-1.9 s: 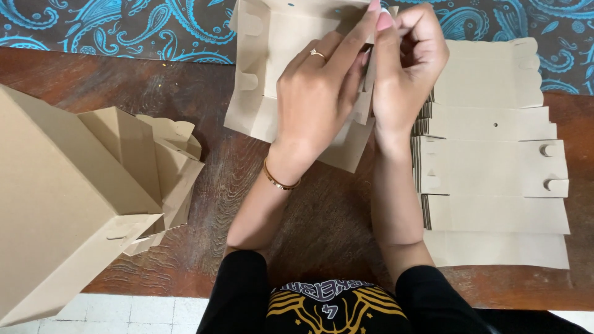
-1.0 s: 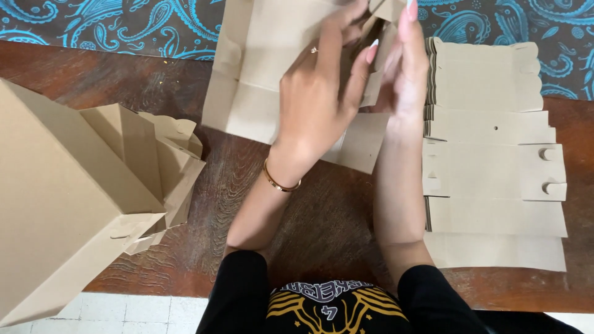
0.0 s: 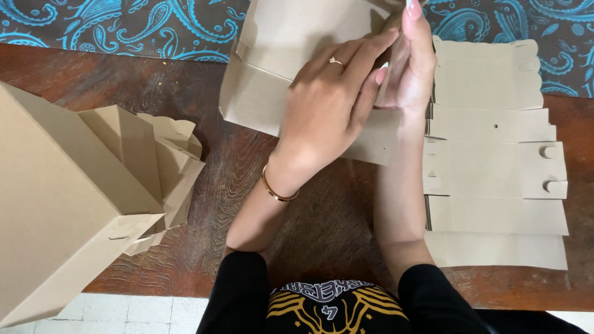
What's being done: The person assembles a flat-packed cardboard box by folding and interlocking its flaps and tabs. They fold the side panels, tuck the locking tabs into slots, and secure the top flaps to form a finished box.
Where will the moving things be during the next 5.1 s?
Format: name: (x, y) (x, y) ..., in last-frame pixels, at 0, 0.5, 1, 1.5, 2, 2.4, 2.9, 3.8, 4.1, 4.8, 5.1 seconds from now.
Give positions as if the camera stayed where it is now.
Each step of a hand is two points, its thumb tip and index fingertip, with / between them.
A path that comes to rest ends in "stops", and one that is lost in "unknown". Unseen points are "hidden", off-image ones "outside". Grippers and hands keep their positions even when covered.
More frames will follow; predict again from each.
brown cardboard box with scalloped lid: (314, 51) (366, 54) (373, 60) (334, 36) (358, 46) (361, 39) (368, 41) (344, 35) (345, 39) (356, 40) (357, 40)
left hand: (375, 69)/(390, 35) (318, 36)/(313, 9) (323, 32)/outside (323, 26)/outside (360, 85)/outside (355, 103)/(353, 66) (353, 114)/(360, 78) (330, 32)/(312, 54) (333, 38)/(313, 57) (336, 28)/(330, 45) (342, 29)/(329, 46)
right hand: (414, 4)/outside (440, 13)/(444, 2) (442, 30)/outside outside (399, 12)/(390, 34) (420, 2)/(405, 38) (424, 8)/(415, 47) (341, 37)/(351, 10) (344, 41)/(350, 13) (360, 41)/(361, 23) (359, 44)/(360, 20)

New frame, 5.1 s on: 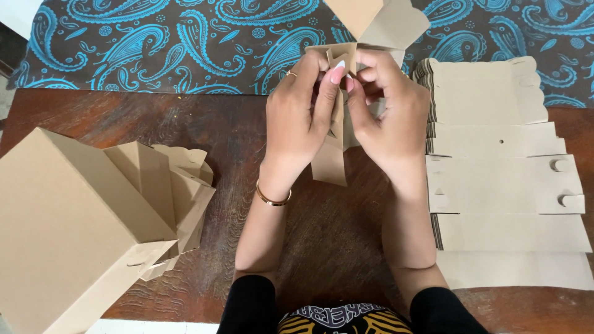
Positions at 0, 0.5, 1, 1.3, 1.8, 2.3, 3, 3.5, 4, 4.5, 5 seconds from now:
brown cardboard box with scalloped lid: (351, 79) (354, 76) (356, 74) (354, 78) (349, 81) (329, 88) (319, 94) (288, 88) (277, 86) (306, 67) (300, 58)
left hand: (335, 72)/(325, 85) (341, 73)/(328, 86) (343, 74)/(328, 84) (331, 74)/(325, 82) (326, 75)/(317, 87) (343, 74)/(318, 46) (236, 46)/(243, 59) (191, 52)/(209, 64) (196, 53)/(220, 45) (231, 45)/(252, 33) (216, 60)/(225, 55)
right hand: (354, 80)/(353, 60) (353, 80)/(350, 64) (354, 85)/(349, 62) (350, 90)/(347, 68) (342, 100)/(336, 72) (350, 99)/(340, 81) (431, 82)/(444, 47) (386, 150)/(409, 36) (349, 95)/(325, 77) (403, 51)/(398, 29) (364, 96)/(368, 50)

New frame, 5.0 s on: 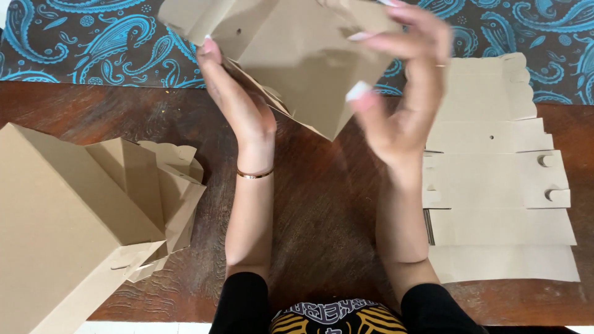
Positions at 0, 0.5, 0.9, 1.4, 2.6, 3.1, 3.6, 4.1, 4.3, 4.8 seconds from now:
brown cardboard box with scalloped lid: (292, 51) (282, 46) (326, 49) (334, 56) (337, 71) (298, 73) (295, 53) (306, 77) (305, 76) (310, 80)
left hand: (205, 52)/(214, 47) (181, 57)/(194, 30) (268, 49)/(270, 32) (306, 59)/(286, 50) (320, 91)/(342, 34) (367, 88)/(339, 48) (304, 58)/(299, 99) (289, 56)/(281, 92) (291, 52)/(288, 87) (315, 62)/(312, 50)
right hand: (359, 92)/(363, 44) (315, 100)/(332, 111) (307, 96)/(310, 102) (314, 79)/(316, 80) (363, 52)/(367, 60) (365, 58)/(378, 67) (308, 81)/(322, 76) (313, 87)/(333, 65) (317, 86)/(334, 59) (347, 57)/(353, 67)

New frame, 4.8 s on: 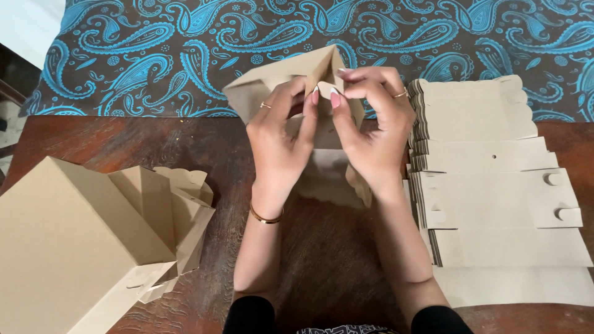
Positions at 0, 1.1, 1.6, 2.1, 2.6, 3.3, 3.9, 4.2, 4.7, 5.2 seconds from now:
brown cardboard box with scalloped lid: (306, 111) (308, 117) (304, 122) (304, 118) (298, 119) (304, 122) (364, 118) (383, 128) (339, 115) (338, 108)
left hand: (310, 96)/(308, 86) (319, 102)/(314, 85) (331, 108)/(328, 85) (333, 106)/(331, 81) (332, 119)/(337, 92) (346, 133)/(351, 93) (295, 102)/(292, 78) (302, 127)/(284, 84) (289, 97)/(266, 92) (323, 105)/(314, 82)
right hand: (338, 91)/(344, 99) (346, 90)/(352, 100) (349, 88)/(350, 101) (352, 96)/(374, 53) (343, 104)/(356, 65) (351, 106)/(368, 64) (439, 78)/(451, 47) (485, 79)/(457, 52) (420, 72)/(418, 75) (342, 101)/(352, 83)

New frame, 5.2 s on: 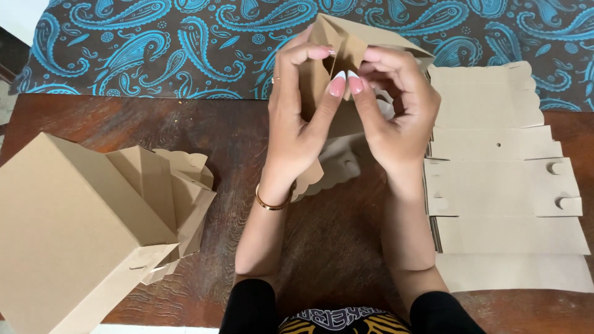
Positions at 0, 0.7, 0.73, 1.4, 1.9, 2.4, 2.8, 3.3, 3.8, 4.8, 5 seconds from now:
brown cardboard box with scalloped lid: (351, 83) (359, 85) (359, 85) (346, 91) (336, 88) (346, 83) (296, 83) (312, 109) (364, 70) (338, 70) (328, 71)
left hand: (336, 79)/(326, 54) (338, 81)/(346, 67) (338, 81)/(346, 70) (342, 83)/(340, 65) (345, 82)/(309, 36) (351, 87)/(319, 30) (216, 51)/(187, 18) (228, 49)/(222, 15) (233, 99)/(229, 38) (292, 103)/(252, 43) (309, 106)/(270, 37)
right hand: (354, 77)/(366, 57) (381, 68)/(377, 48) (381, 68)/(377, 49) (369, 73)/(366, 60) (362, 82)/(352, 63) (363, 90)/(355, 69) (430, 65)/(434, 39) (381, 138)/(390, 65) (404, 104)/(449, 64) (373, 89)/(409, 27) (364, 106)/(419, 33)

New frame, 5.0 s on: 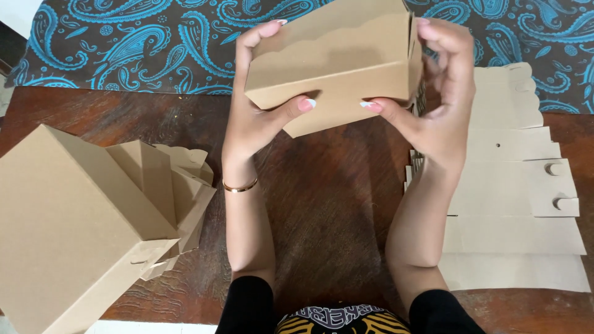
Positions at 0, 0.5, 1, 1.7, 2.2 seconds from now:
brown cardboard box with scalloped lid: (332, 65) (336, 69) (321, 68) (316, 77) (318, 88)
left hand: (313, 99)/(275, 29) (322, 123)/(278, 30) (307, 120)/(258, 29) (300, 120)/(262, 36) (281, 125)/(258, 39)
right hand: (368, 101)/(425, 27) (363, 114)/(411, 73) (350, 111)/(394, 61) (359, 118)/(395, 68) (385, 130)/(396, 22)

